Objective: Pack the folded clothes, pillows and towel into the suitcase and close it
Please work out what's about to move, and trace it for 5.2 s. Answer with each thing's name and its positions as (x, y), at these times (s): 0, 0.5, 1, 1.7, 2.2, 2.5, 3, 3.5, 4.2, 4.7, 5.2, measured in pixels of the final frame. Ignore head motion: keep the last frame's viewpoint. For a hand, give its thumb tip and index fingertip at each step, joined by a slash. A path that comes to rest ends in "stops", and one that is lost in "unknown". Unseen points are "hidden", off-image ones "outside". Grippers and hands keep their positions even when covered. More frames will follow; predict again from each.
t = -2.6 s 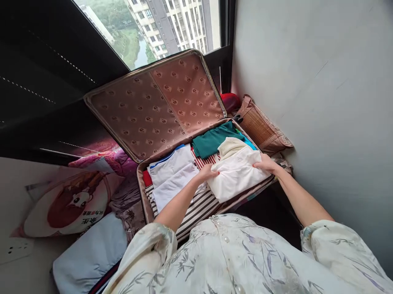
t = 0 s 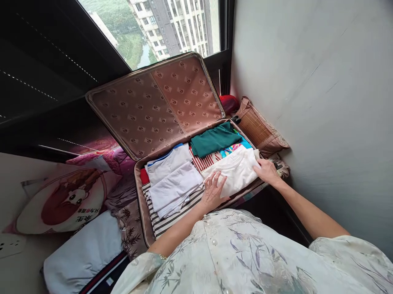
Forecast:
white folded garment: (234, 171) (233, 171) (230, 163) (218, 140) stops
cream embroidered garment: hidden hidden (231, 176) (231, 176) (233, 170) (231, 169) (228, 168) (221, 152) (219, 147) (224, 150) (223, 153)
left hand: (226, 198)/(226, 177) (222, 191)/(227, 188) (209, 168)/(210, 171) (202, 156)/(205, 155) (219, 189)/(225, 183) (213, 167)/(215, 170) (207, 154)/(208, 158) unknown
right hand: (255, 166)/(255, 164) (257, 181)/(247, 172) (251, 164)/(248, 164) (242, 143)/(239, 142) (250, 177)/(244, 162) (248, 175)/(244, 167) (249, 166)/(245, 163) (233, 129)/(234, 121) (241, 155)/(246, 156) (249, 161)/(253, 162) (255, 163)/(256, 165)

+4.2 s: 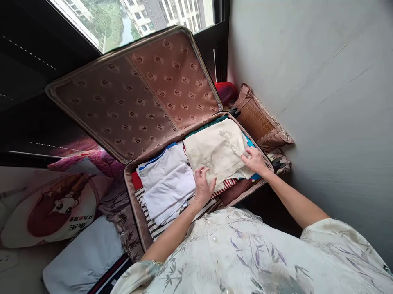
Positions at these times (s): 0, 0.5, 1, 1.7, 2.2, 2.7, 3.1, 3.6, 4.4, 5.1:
cream embroidered garment: (217, 152) (223, 154) (222, 156) (221, 156) (222, 157) (220, 156) (219, 151) (215, 144) (213, 143) (240, 177)
left hand: (213, 178)/(210, 169) (222, 180)/(221, 171) (211, 187)/(213, 189) (208, 184)/(198, 171) (203, 194)/(212, 182) (202, 185)/(210, 179) (201, 169)/(205, 169) (194, 148)/(192, 149) (199, 152)/(198, 148) (217, 189)/(215, 183)
right hand: (242, 155)/(247, 157) (251, 162)/(255, 163) (257, 162)/(258, 164) (252, 163)/(256, 153) (254, 165)/(249, 165) (256, 166)/(246, 163) (247, 148)/(245, 146) (234, 131)/(236, 131) unknown

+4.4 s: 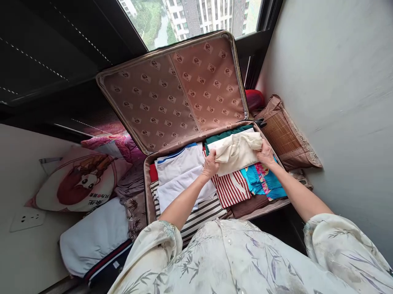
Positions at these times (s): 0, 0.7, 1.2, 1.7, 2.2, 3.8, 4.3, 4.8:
cream embroidered garment: (236, 152) (256, 192) stops
pink bamboo-print garment: (136, 212) (136, 212) (136, 212) (136, 212) (136, 212) (132, 225) (129, 224) (120, 228)
left hand: (219, 157)/(219, 153) (230, 199)/(229, 192) (241, 213)/(250, 201) (241, 212)/(250, 196) (169, 228)/(172, 219) (157, 236)/(158, 226) (148, 236)/(149, 231) (149, 236)/(143, 229)

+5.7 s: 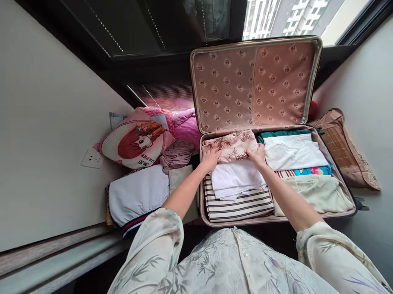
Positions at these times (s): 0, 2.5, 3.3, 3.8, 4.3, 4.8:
pale grey leaf-print garment: (181, 180) (166, 191) (240, 196) (241, 195) (251, 192) (251, 192)
left hand: (216, 161)/(222, 151) (147, 214)/(153, 207) (220, 213)/(222, 213) (236, 209)/(233, 188) (190, 202)/(190, 194) (183, 195)/(181, 192)

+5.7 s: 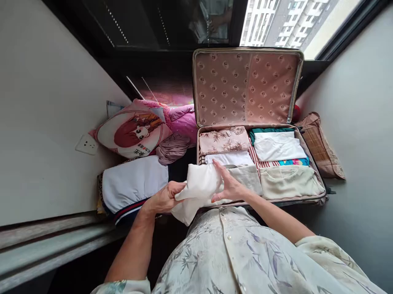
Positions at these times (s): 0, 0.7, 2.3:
off-white folded cloth: (196, 189) (233, 162) (231, 161)
left hand: (190, 198)/(187, 203) (229, 171)/(227, 154) (183, 188)/(175, 187)
right hand: (212, 202)/(214, 160) (249, 162)/(251, 154) (235, 177)/(232, 167)

